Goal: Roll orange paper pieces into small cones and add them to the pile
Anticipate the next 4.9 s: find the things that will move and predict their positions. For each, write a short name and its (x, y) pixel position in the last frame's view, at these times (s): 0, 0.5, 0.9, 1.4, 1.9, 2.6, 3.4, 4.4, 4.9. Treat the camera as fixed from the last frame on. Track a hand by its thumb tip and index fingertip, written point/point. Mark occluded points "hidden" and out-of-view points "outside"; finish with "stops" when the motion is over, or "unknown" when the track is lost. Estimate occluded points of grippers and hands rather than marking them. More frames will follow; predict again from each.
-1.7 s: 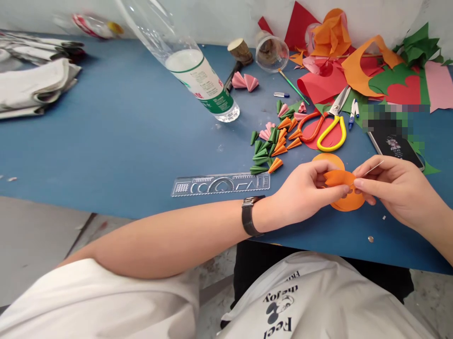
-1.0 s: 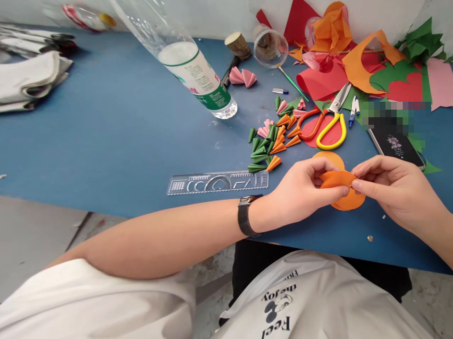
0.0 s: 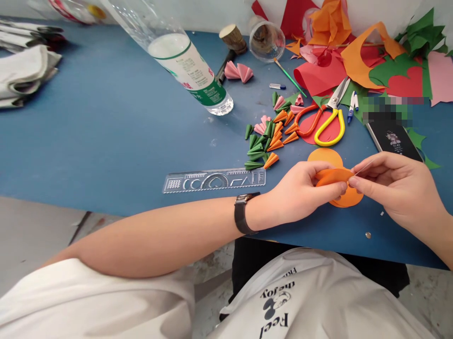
thin metal needle: (361, 170) (369, 168) (368, 167) (370, 165) (371, 163) (372, 161) hidden (369, 159) (375, 163)
left hand: (354, 193)/(342, 193) (356, 191)/(346, 191) (356, 192)/(345, 191) (358, 195)/(348, 195) (363, 204)/(351, 197) (369, 199)/(350, 192) (347, 187)/(344, 189) (353, 185)/(339, 190) (363, 193)/(342, 185)
right hand: (340, 187)/(355, 176) (340, 187)/(360, 173) (341, 189)/(353, 179) (342, 193)/(357, 190) (344, 198)/(363, 196) (348, 184)/(354, 184) (340, 187)/(354, 185) (344, 185)/(345, 187) (343, 182)/(348, 181)

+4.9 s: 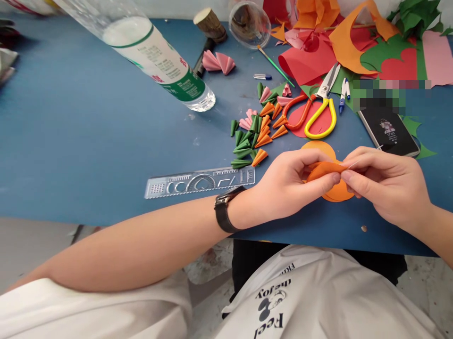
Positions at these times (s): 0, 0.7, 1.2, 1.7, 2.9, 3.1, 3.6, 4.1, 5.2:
thin metal needle: (367, 154) (369, 156) hidden hidden hidden hidden (363, 143) hidden hidden
left hand: (356, 188)/(335, 180) (347, 184)/(340, 186) (337, 179)/(338, 187) (330, 177)/(334, 183) (330, 183)/(338, 189) (335, 179)/(341, 188) (340, 175)/(335, 174) (337, 177)/(337, 185) (344, 184)/(337, 189)
right hand: (335, 177)/(340, 176) (333, 182)/(352, 185) (332, 185)/(344, 181) (338, 177)/(339, 182) (332, 183)/(341, 186) (335, 176)/(345, 182) (335, 166)/(344, 170) (333, 176)/(352, 184) (336, 178)/(349, 186)

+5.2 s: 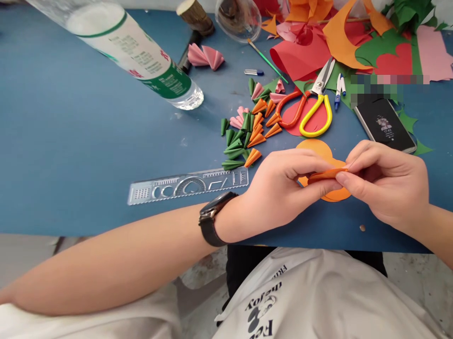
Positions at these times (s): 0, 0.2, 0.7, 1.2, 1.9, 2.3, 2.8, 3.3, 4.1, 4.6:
orange paper piece: (326, 174) (323, 176) (321, 175) (323, 171) (323, 173) (323, 174) (323, 176) (321, 180) (323, 174) (311, 158)
thin metal needle: hidden hidden hidden hidden hidden hidden (353, 176) (360, 180) (364, 170) (373, 180)
left hand: (343, 183)/(335, 189) (335, 180)/(336, 186) (329, 180)/(334, 187) (329, 176)/(337, 180) (329, 179)/(335, 184) (327, 180)/(338, 181) (326, 182)/(335, 189) (323, 183)/(332, 190) (321, 179)/(331, 188) (318, 173)/(329, 155)
right hand: (334, 177)/(348, 185) (330, 181)/(343, 185) (334, 175)/(338, 185) (331, 176)/(338, 179) (333, 178)/(339, 180) (334, 178)/(338, 185) (331, 183)/(341, 187) (330, 186)/(329, 191) (332, 182)/(336, 185) (370, 157)/(394, 117)

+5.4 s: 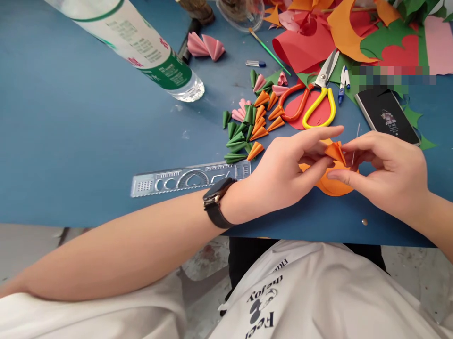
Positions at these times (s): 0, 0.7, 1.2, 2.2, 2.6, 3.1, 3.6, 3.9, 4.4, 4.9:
orange paper piece: (335, 153) (343, 148) (334, 156) (336, 160) (332, 161) (331, 155) (328, 155) (326, 157) (326, 156) (322, 157)
thin metal needle: (355, 146) (357, 137) (352, 147) (360, 139) (358, 142) (358, 141) (365, 138) (364, 140) (364, 136) (360, 139)
left hand: (329, 162)/(349, 137) (330, 157)/(340, 137) (337, 165)/(339, 154) (340, 168)/(338, 169) (341, 168)/(344, 160) (333, 160)/(344, 158) (336, 156)/(334, 151) (348, 170)/(337, 154) (359, 174)/(331, 154) (349, 178)/(325, 157)
right hand: (326, 173)/(337, 161) (337, 157)/(342, 156) (335, 161)/(339, 157) (343, 163)/(346, 162) (343, 166)/(344, 166) (341, 158)/(342, 154) (342, 148)/(351, 143) (340, 148)/(348, 146) (338, 159)/(361, 149) (336, 163)/(364, 155)

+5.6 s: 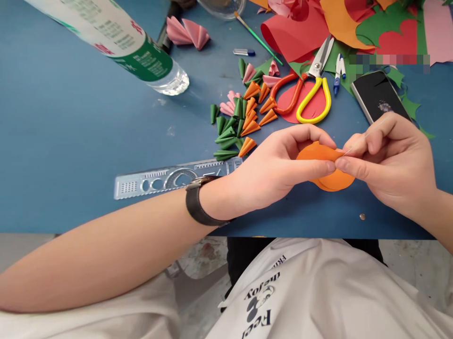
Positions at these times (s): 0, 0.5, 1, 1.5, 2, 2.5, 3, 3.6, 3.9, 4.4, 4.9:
orange paper piece: (319, 154) (322, 155) (323, 157) (321, 153) (319, 152) (317, 159) (319, 160) (320, 164) (320, 169) (318, 164) (317, 159)
thin metal needle: (360, 137) (365, 137) (370, 129) (365, 125) (360, 145) (369, 144) (379, 147) (391, 151) (390, 158) (376, 146) (363, 138)
left hand: (345, 175)/(330, 151) (347, 177)/(334, 154) (348, 178)/(336, 160) (353, 183)/(332, 151) (344, 180)/(330, 153) (339, 180)/(331, 161) (349, 182)/(340, 175) (347, 182)/(340, 179) (339, 177)/(336, 184) (333, 171)/(336, 176) (329, 168)/(330, 175)
right hand: (333, 163)/(370, 156) (338, 165)/(379, 160) (334, 176)/(383, 158) (335, 162)/(374, 157) (336, 163)/(374, 162) (336, 167)/(384, 163) (329, 173)/(392, 171) (332, 175)/(398, 177) (332, 178)/(398, 178) (333, 171)/(393, 175) (336, 167)/(392, 177)

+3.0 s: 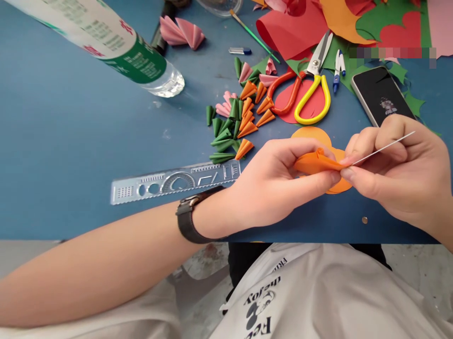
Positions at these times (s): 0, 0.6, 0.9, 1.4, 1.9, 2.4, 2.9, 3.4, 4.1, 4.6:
orange paper piece: (319, 163) (319, 168) (319, 172) (317, 167) (316, 162) (318, 164) (322, 164) (319, 163) (327, 165) (327, 179)
thin metal needle: (382, 149) (396, 153) (395, 161) (380, 148) (365, 139) (371, 143) (379, 146) (364, 153) (360, 153) (321, 156)
left hand: (351, 186)/(341, 178) (348, 186)/(341, 183) (339, 181)/(337, 189) (333, 174)/(337, 180) (329, 171)/(330, 179) (330, 174)/(333, 182) (324, 171)/(334, 175) (325, 170)/(332, 177) (332, 171)/(327, 184) (340, 170)/(345, 168)
right hand: (329, 178)/(397, 174) (332, 181)/(403, 181) (331, 183)/(403, 182) (333, 175)/(398, 179) (336, 170)/(397, 181) (339, 174)/(407, 187) (340, 172)/(409, 192) (338, 171)/(399, 192) (338, 174)/(396, 181) (338, 177)/(374, 172)

